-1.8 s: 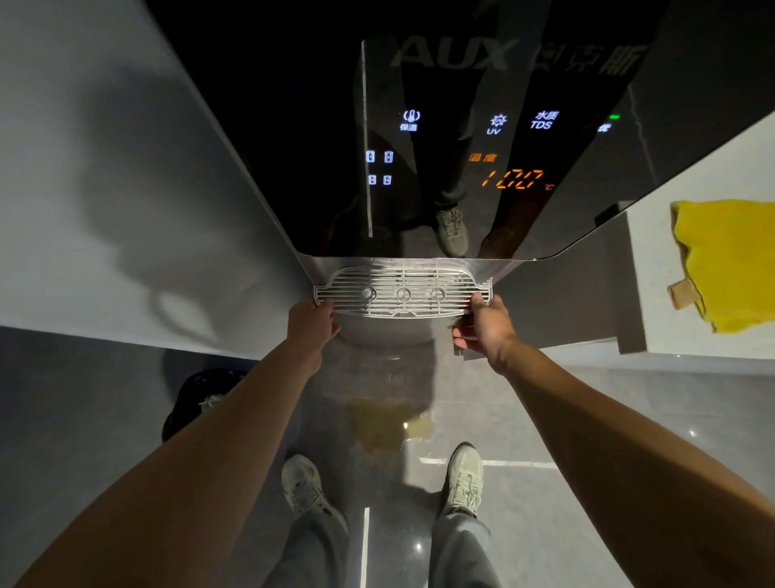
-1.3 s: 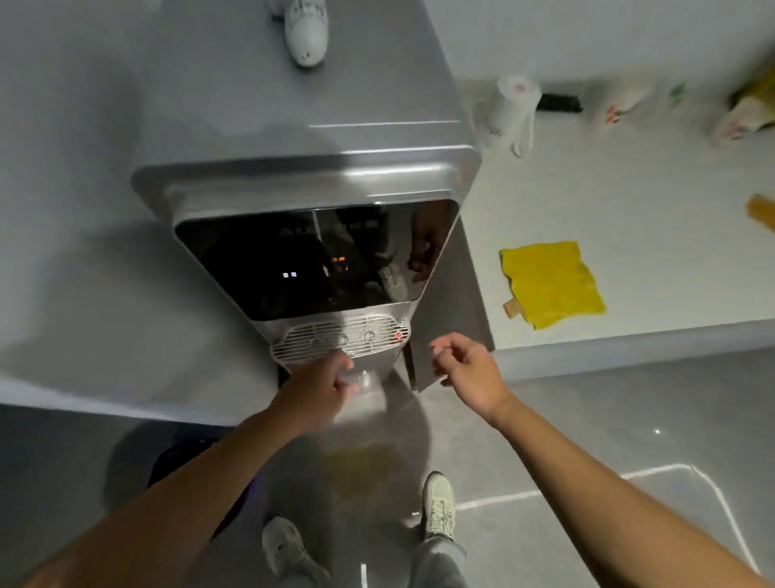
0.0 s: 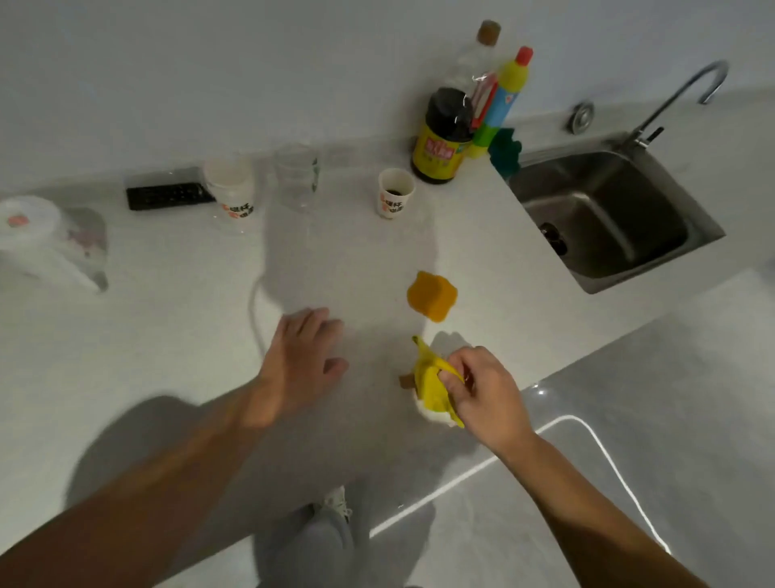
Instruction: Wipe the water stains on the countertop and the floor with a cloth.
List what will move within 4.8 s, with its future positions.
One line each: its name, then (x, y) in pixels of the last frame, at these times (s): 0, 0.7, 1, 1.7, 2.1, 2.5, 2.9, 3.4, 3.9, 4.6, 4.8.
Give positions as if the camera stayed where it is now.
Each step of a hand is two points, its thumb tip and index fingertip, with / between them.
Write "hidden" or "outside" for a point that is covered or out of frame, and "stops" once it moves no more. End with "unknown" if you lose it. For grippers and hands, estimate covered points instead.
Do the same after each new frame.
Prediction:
yellow cloth: (436, 383) (497, 334) (490, 292) (464, 290) (482, 304) (477, 359) (460, 345) (448, 289) (424, 279) (440, 306) (455, 342)
left hand: (337, 368)/(332, 335) (371, 326)/(356, 289) (372, 327)/(356, 286) (373, 327)/(355, 287) (374, 326)/(355, 286) (370, 329)/(355, 289) (369, 329)/(354, 290) (372, 329)/(355, 289) (363, 322)/(355, 286) stops
right hand: (444, 376)/(453, 380) (485, 340)/(505, 308) (492, 298)/(483, 266) (465, 308)/(444, 280) (477, 328)/(468, 283) (449, 377)/(472, 337) (420, 326)/(470, 317) (428, 306)/(437, 263) (437, 294)/(407, 261) (434, 311)/(415, 284) (437, 339)/(435, 307)

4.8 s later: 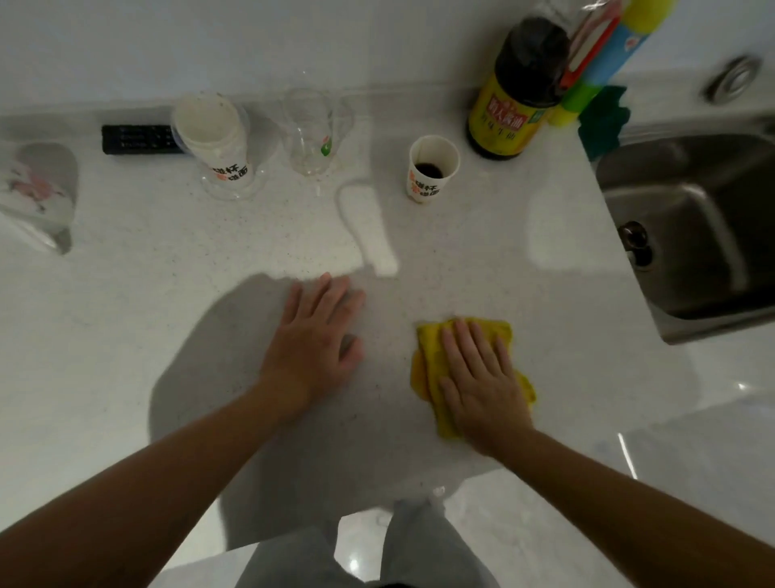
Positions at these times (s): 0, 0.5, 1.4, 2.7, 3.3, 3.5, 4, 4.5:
yellow cloth: (470, 373) (436, 306) (398, 387) (326, 236) (335, 527) outside outside outside
left hand: (355, 338)/(354, 291) (329, 315)/(336, 288) (262, 364)/(269, 317) (244, 353)/(240, 306) outside/(143, 572) outside outside outside
right hand: (444, 375)/(451, 331) (405, 293)/(435, 262) (364, 378)/(400, 343) (288, 232)/(307, 197) (328, 520)/(340, 497) outside outside outside

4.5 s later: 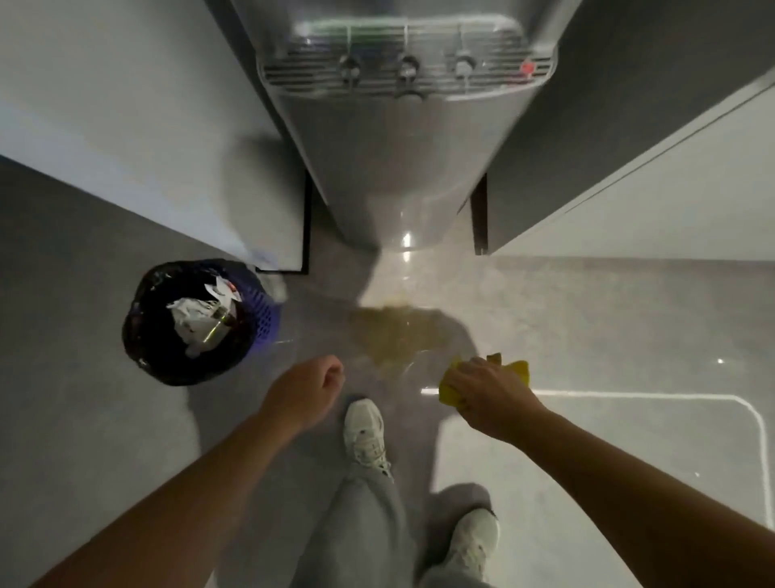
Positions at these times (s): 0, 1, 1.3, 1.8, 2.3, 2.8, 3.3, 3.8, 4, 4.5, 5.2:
yellow cloth: (482, 378) (461, 335) (444, 314) (446, 366) (420, 316) (385, 284) (423, 358) (386, 354) (387, 360) (356, 345) (381, 334)
left hand: (340, 374)/(339, 378) (345, 372)/(333, 334) (347, 370)/(333, 331) (346, 371)/(333, 334) (341, 374)/(330, 338) (335, 373)/(329, 339) (321, 390)/(309, 359) (330, 380)/(329, 375) (385, 379)/(385, 376) (356, 342)/(331, 332) (395, 358)/(387, 319)
right hand: (469, 409)/(461, 401) (435, 354)/(460, 327) (434, 331)/(434, 301) (433, 391)/(435, 358) (388, 322)/(417, 300) (398, 311)/(370, 277) (429, 395)/(412, 353) (365, 360)/(381, 337) (407, 349)/(407, 343) (419, 358)/(452, 325) (456, 355)/(483, 317)

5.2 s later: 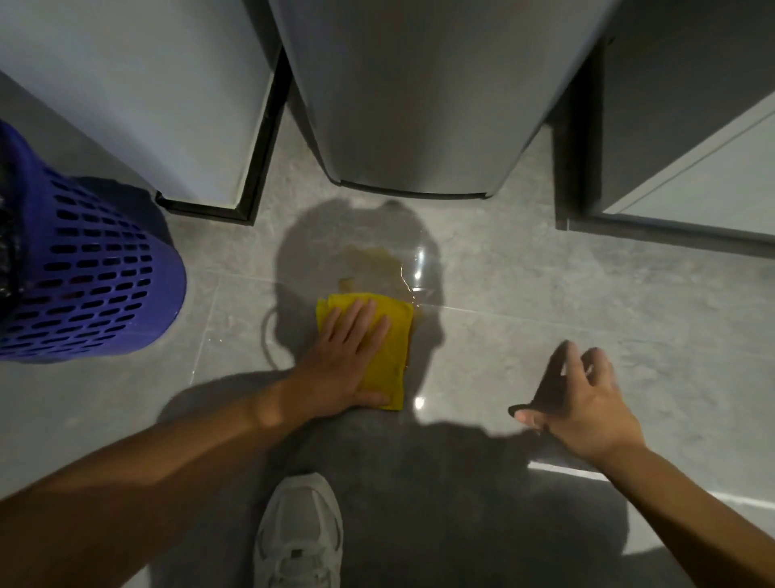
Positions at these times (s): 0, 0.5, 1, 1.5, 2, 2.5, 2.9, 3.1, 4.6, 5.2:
yellow cloth: (366, 348) (344, 266) (416, 385) (387, 252) (457, 432) (406, 257) (480, 353) (495, 465) hidden hidden
left hand: (388, 399)/(381, 321) (390, 304)/(348, 242) (415, 450)/(440, 363) (432, 295)/(394, 227) (437, 500)/(479, 417) (452, 299)/(408, 230) (465, 415)/(507, 341) (473, 523)/(511, 466) unknown
right hand: (512, 411)/(571, 341) (520, 422)/(591, 347) (524, 424)/(592, 348) (528, 424)/(595, 349) (526, 425)/(595, 350) (528, 424)/(595, 351) (548, 413)/(594, 352) (598, 400)/(608, 378) unknown

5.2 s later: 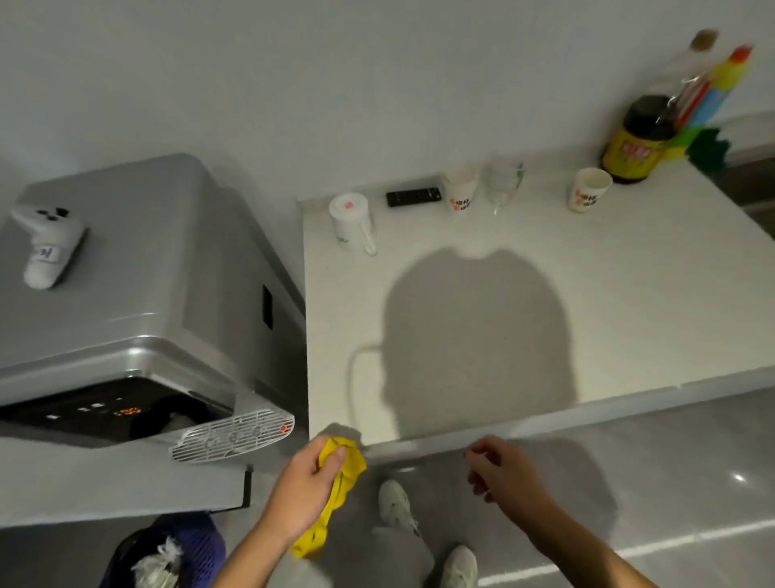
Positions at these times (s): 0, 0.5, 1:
yellow cloth: (329, 493) (373, 356) (376, 342)
left hand: (345, 453)/(344, 461) (379, 331)/(377, 329) (375, 340)/(366, 329)
right hand: (472, 457)/(467, 465) (474, 352)/(475, 354) (465, 354)/(466, 346)

